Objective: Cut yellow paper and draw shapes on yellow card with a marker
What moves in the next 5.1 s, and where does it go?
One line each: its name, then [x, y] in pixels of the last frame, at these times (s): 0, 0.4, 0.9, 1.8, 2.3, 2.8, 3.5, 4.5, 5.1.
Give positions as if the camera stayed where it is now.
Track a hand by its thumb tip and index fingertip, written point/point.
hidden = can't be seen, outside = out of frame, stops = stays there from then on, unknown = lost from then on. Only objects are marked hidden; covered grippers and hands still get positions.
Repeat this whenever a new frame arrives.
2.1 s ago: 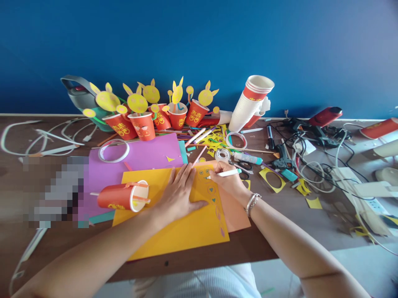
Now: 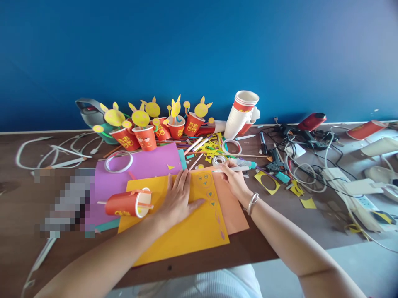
white marker with teal end: [232, 170] [230, 168] [223, 168] stops
left hand: [204, 200]/[192, 173] [200, 197]/[197, 181] [198, 198]/[199, 190] stops
right hand: [219, 164]/[226, 170] [219, 161]/[223, 171] [211, 165]/[216, 170] [211, 167]/[216, 170] [211, 166]/[216, 170] [210, 169]/[214, 173] [211, 168]/[216, 172] stops

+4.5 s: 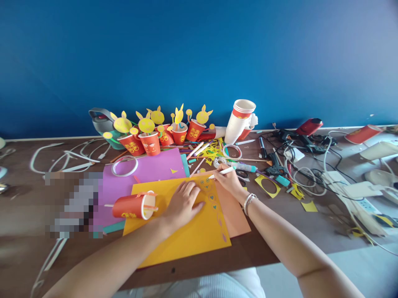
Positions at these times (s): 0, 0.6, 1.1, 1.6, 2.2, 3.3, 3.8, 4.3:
white marker with teal end: [223, 172] [223, 172] [223, 174] [220, 176] [219, 175] [218, 176] [216, 177] [227, 168]
right hand: [214, 171]/[218, 175] [215, 172]/[219, 175] [212, 172]/[215, 175] [211, 176]/[215, 180] [209, 176]/[213, 179] [208, 176]/[211, 179] [207, 177]/[210, 180] [220, 163]/[223, 171]

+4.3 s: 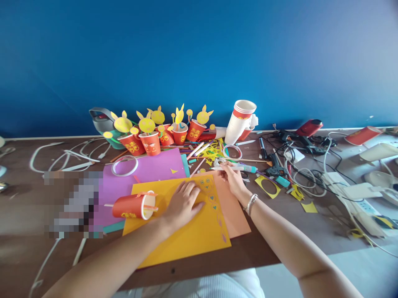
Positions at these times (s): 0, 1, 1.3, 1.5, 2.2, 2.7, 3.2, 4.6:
white marker with teal end: [228, 168] [225, 171] [226, 171] [224, 173] [222, 174] [227, 170] [226, 168] [217, 166]
left hand: [201, 201]/[202, 193] [201, 201]/[201, 193] [201, 201]/[201, 194] [201, 201]/[201, 194] [201, 201]/[201, 194] [201, 200]/[201, 194] [199, 198]/[202, 193] [197, 191]/[200, 190]
right hand: [220, 163]/[224, 171] [215, 168]/[219, 174] [216, 170]/[219, 174] [216, 175]/[217, 177] [214, 175]/[217, 178] [219, 166]/[222, 172] [219, 163]/[213, 164] [217, 176]/[207, 167]

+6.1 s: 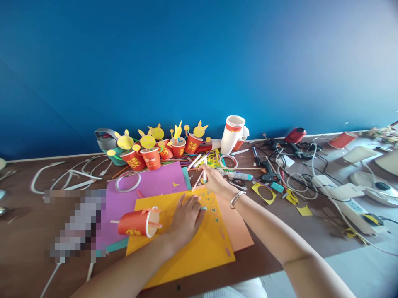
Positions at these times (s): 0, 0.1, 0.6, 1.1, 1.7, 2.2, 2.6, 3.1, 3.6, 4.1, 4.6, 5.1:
white marker with teal end: [205, 171] [210, 166] [215, 174] [219, 177] [216, 179] [216, 179] [216, 180] [211, 177] [208, 190] [210, 193] [212, 195] [210, 184]
teal marker cap: [203, 209] [203, 208] [203, 207] [203, 207] [202, 207] [202, 207] [202, 207] [195, 195] [196, 195] [198, 201] [200, 204] [200, 190]
left hand: [202, 209]/[204, 206] [202, 209]/[203, 207] [202, 208]/[204, 206] [202, 208]/[203, 208] [201, 208]/[203, 209] [202, 208]/[203, 210] [202, 208]/[203, 209] [194, 198]/[197, 195] [194, 198]/[197, 197] [196, 203]/[197, 210] [200, 204]/[203, 208] [196, 203]/[198, 193]
right hand: [207, 180]/[200, 170] [208, 176]/[203, 167] [216, 184]/[207, 176] [219, 185]/[210, 176] [220, 187]/[208, 179] [219, 188]/[208, 180] [219, 188]/[208, 180] [217, 176]/[209, 176] [212, 182]/[209, 190] [209, 185]/[209, 196] [204, 191]/[205, 200] [214, 176]/[215, 182]

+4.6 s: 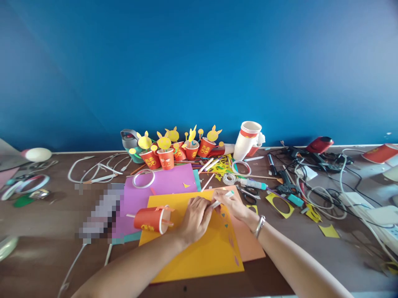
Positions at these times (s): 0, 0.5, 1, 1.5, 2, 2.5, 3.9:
white marker with teal end: [223, 199] [221, 188] [221, 184] [207, 183] [203, 180] stops
teal marker cap: [210, 207] [211, 193] [208, 181] [196, 185] [192, 182] stops
white marker with pink end: [212, 165] [212, 165] [212, 165] [212, 165] [212, 165] hidden [208, 172]
left hand: [210, 207]/[212, 211] [206, 206]/[209, 196] [207, 210]/[212, 203] [207, 211]/[213, 205] stops
right hand: [215, 194]/[216, 204] [226, 180]/[227, 187] [225, 186]/[222, 185] [220, 182]/[214, 183] [215, 178]/[213, 180] [201, 169]/[200, 170] [213, 172]/[207, 163]

